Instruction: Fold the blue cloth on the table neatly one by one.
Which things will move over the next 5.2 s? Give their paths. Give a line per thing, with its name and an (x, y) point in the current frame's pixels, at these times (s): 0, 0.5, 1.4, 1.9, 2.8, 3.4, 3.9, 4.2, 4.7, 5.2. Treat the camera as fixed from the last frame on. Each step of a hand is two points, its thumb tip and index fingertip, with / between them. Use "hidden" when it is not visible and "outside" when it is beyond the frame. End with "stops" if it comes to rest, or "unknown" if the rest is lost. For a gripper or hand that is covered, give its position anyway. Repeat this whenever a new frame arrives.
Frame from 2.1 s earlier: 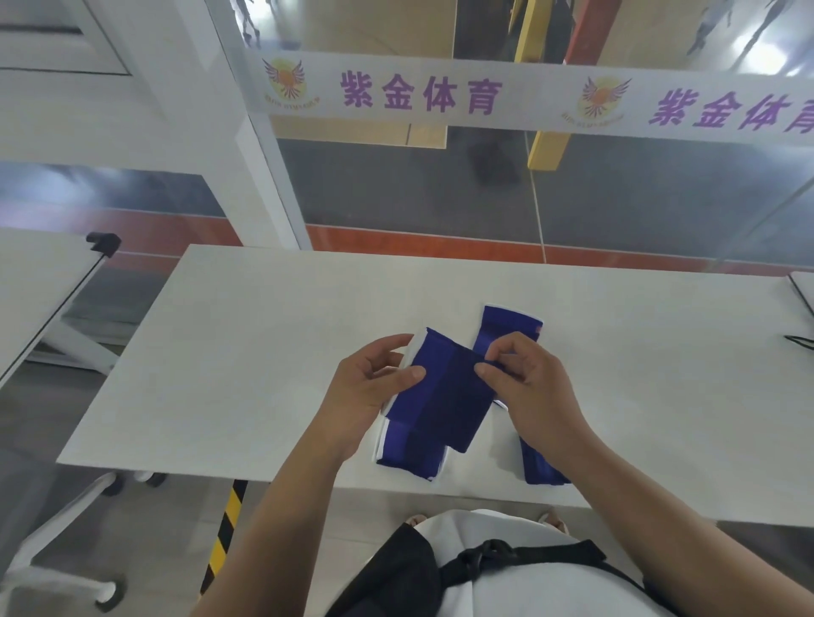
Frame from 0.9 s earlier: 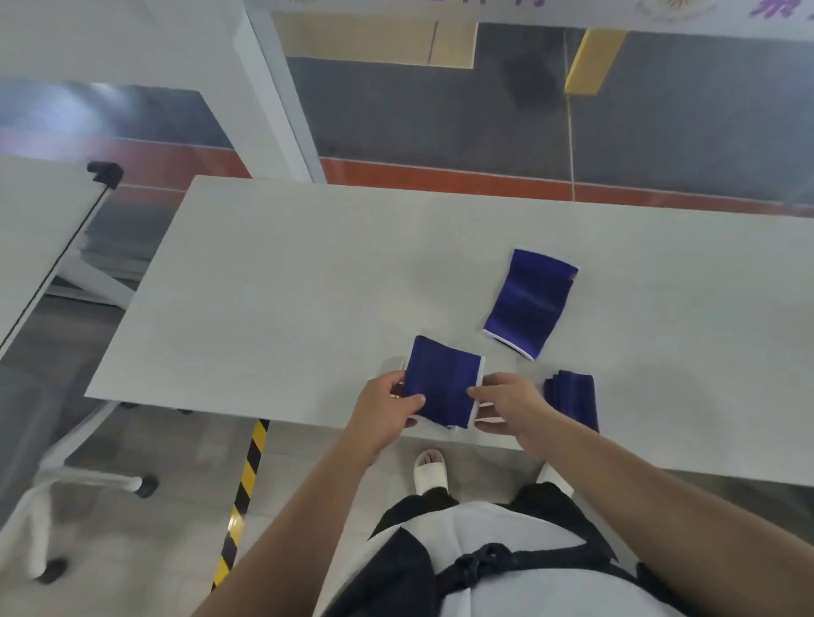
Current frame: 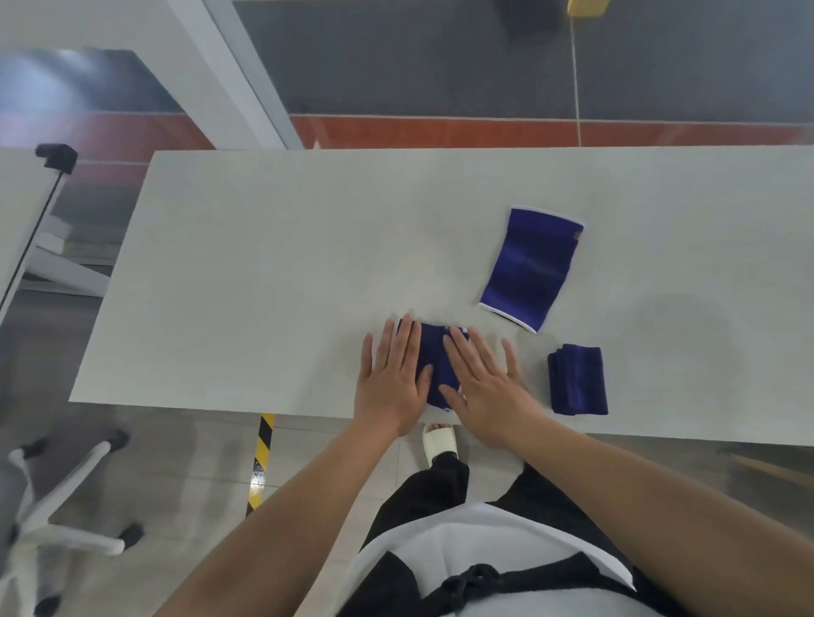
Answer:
blue cloth with white edges: (434, 364) (431, 347) (431, 347) (431, 347) (431, 347) (431, 347) hidden hidden hidden hidden
blue cloth with white edges: (532, 268) (532, 268) (631, 251) outside (719, 386) (457, 394) (428, 363) (424, 356) (434, 355) (462, 365)
stack of white-edged blue cloths: (434, 369) (434, 369) (434, 369) (434, 369) (434, 369) (434, 369) (434, 369) (434, 369) (434, 369) (457, 366)
left hand: (425, 364)/(408, 322) (449, 320)/(443, 290) (576, 253)/(568, 222) (749, 241)/(743, 181) (595, 357)/(579, 316) (417, 374)/(419, 346) (397, 337)/(390, 322) (414, 345)/(403, 307) (416, 344)/(406, 304) (435, 358)/(418, 329)
right hand: (444, 383)/(452, 335) (503, 350)/(515, 297) (702, 319)/(698, 294) (717, 263)/(707, 276) (668, 333)/(654, 323) (481, 355)/(473, 349) (458, 336)/(454, 318) (433, 371)/(439, 323) (436, 372)/(435, 322) (583, 379)/(599, 375)

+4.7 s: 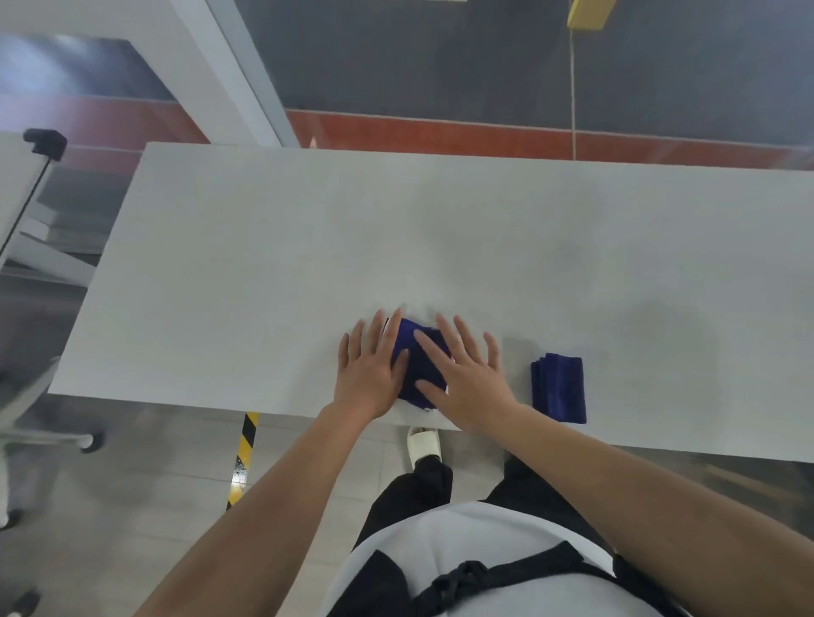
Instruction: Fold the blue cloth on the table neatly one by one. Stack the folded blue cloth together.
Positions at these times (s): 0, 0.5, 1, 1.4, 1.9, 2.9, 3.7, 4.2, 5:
blue cloth with white edges: (420, 361) (441, 368) (465, 375) (478, 372) hidden hidden hidden hidden hidden
stack of white-edged blue cloths: (420, 366) (443, 372) (470, 378) (483, 374) (524, 367) (560, 367) (595, 377) (693, 358) (752, 383)
small stack of dark blue cloths: (558, 388) (559, 389) (539, 396) (579, 373) (535, 368) (568, 369) (598, 386) (694, 371) (739, 401)
left hand: (403, 349)/(394, 309) (421, 363)/(406, 333) (447, 375)/(425, 343) (461, 372)/(437, 342) (496, 358)/(474, 344) (530, 371)/(531, 367) (609, 391)/(569, 350) (675, 398)/(702, 304) (698, 400)/(670, 306)
right hand: (422, 377)/(423, 327) (564, 389)/(580, 386) (536, 398)/(547, 390) (584, 380)/(578, 366) (540, 367)/(541, 358) (571, 365)/(574, 360) (595, 391)/(628, 349) (673, 407)/(659, 288) (779, 419)/(760, 355)

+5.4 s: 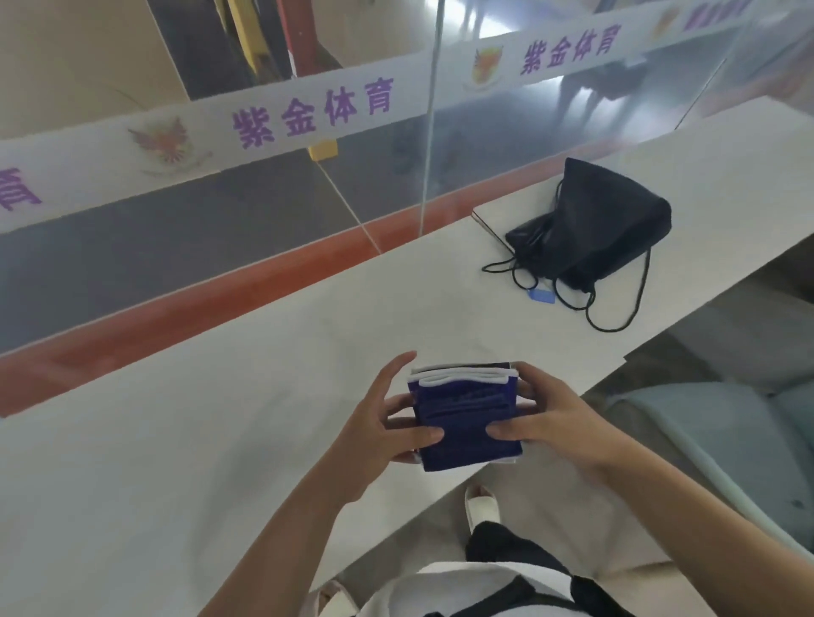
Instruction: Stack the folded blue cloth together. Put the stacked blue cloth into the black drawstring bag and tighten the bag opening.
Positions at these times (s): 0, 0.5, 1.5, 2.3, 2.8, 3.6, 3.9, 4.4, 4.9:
stack of white-edged blue cloths: (466, 410) (642, 317) (727, 319) (598, 321) (536, 350) (525, 418) (540, 420) (518, 413) (485, 367)
small stack of dark blue cloths: (467, 426) (644, 327) (733, 313) (600, 303) (537, 332) (532, 402) (552, 404) (525, 400) (487, 360)
black drawstring bag: (595, 225) (595, 225) (587, 231) (436, 308) (377, 329) (382, 334) (395, 345) (374, 335) (389, 334)
left hand: (440, 434)/(419, 360) (588, 352)/(575, 317) (545, 263)/(552, 258) (379, 356)/(378, 345) (359, 412)/(340, 386) (429, 315)/(446, 328) (397, 367)/(423, 338) (354, 373)/(381, 320) (417, 366)/(410, 329)
right hand: (489, 431)/(480, 377) (625, 354)/(625, 312) (729, 341)/(703, 332) (594, 320)/(577, 315) (542, 346)/(529, 342) (549, 419)/(542, 411) (567, 428)/(556, 416) (539, 419)/(531, 408) (494, 370)/(498, 367)

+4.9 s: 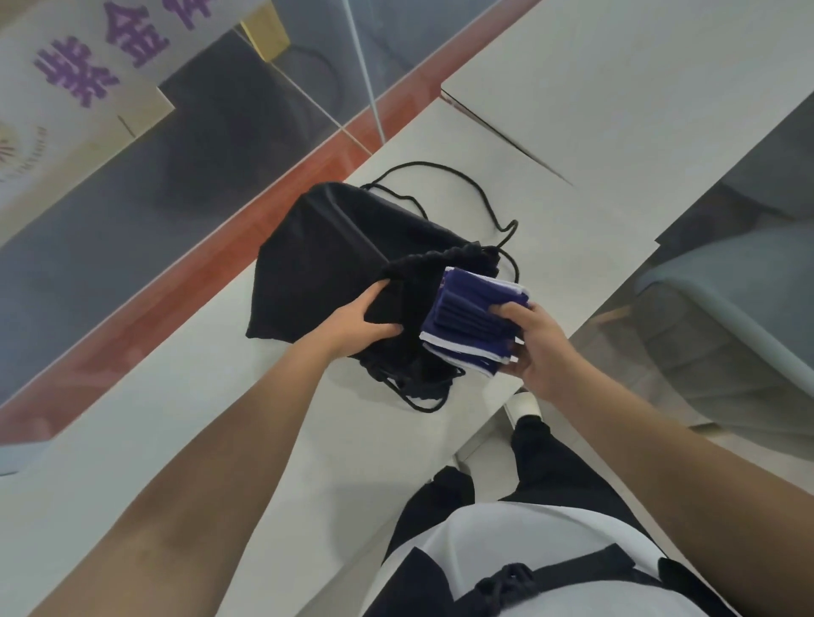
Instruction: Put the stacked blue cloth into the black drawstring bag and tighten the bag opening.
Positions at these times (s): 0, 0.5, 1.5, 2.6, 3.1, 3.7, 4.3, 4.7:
stack of white-edged blue cloths: (473, 323) (500, 324) (463, 318) (506, 331) hidden hidden hidden hidden
small stack of dark blue cloths: (474, 313) (497, 316) (460, 314) (505, 325) hidden hidden hidden hidden
black drawstring bag: (369, 286) (382, 283) (399, 289) (418, 297) (422, 307) (425, 309) (402, 246) (375, 144)
left hand: (403, 323)/(388, 278) (353, 272)/(364, 234) (407, 350)/(398, 277) (497, 346)/(495, 267) (495, 437)/(485, 399) (474, 443)/(441, 450) (235, 351)/(215, 356) (25, 224)/(34, 223)
right hand: (490, 313)/(497, 303) (496, 309)/(520, 301) (470, 310)/(488, 300) (537, 306)/(557, 301) (562, 274)/(542, 265) (551, 286)/(556, 281) (496, 64)/(504, 39) outside

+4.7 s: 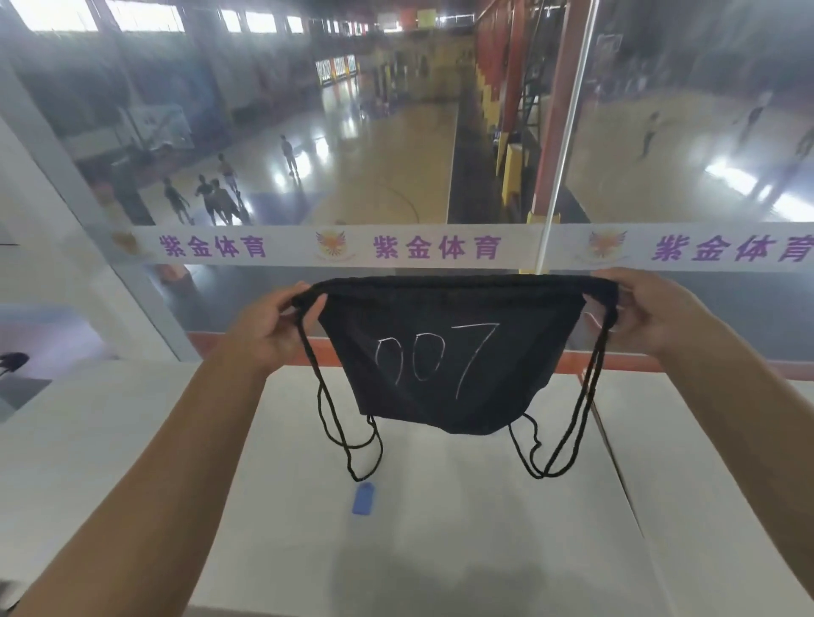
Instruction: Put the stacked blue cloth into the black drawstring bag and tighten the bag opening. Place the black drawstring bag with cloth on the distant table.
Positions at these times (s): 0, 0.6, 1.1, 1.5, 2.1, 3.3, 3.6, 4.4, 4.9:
black drawstring bag: (449, 352) (455, 423) (452, 421) (451, 394) (446, 427) (436, 418) (463, 532) hidden hidden
left hand: (312, 288)/(314, 289) (335, 399)/(349, 359) (312, 335)/(313, 354) (248, 306)/(248, 312) (310, 395)/(284, 367) (396, 368)/(405, 363) (445, 428)/(460, 422) unknown
right hand: (590, 270)/(589, 269) (575, 370)/(572, 351) (581, 359)/(616, 389) (685, 306)/(692, 316) (563, 401)/(580, 375) (515, 428)/(498, 419) outside/(549, 580) unknown

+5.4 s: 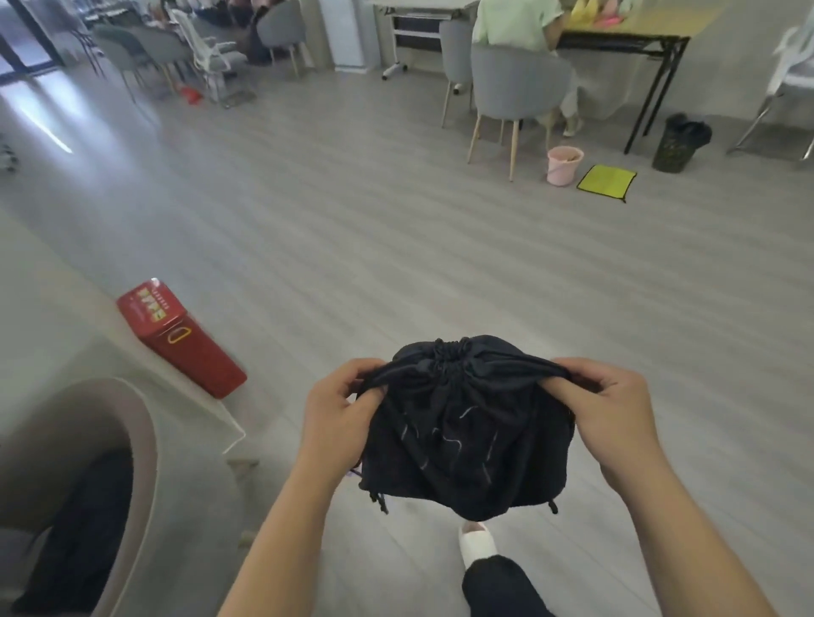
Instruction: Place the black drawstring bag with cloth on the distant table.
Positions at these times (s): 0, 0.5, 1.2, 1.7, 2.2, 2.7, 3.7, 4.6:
black drawstring bag: (466, 426) (363, 220) (335, 99) (322, 56) (327, 25) (333, 13) outside outside
left hand: (382, 387)/(397, 370) (314, 209)/(317, 188) (305, 85)/(307, 73) (300, 49)/(300, 37) (310, 18)/(311, 8) (317, 7)/outside outside outside
right hand: (538, 378)/(532, 366) (397, 184)/(391, 175) (356, 75)/(351, 66) (338, 36)/(333, 27) (341, 11)/(336, 1) (344, 1)/outside outside outside

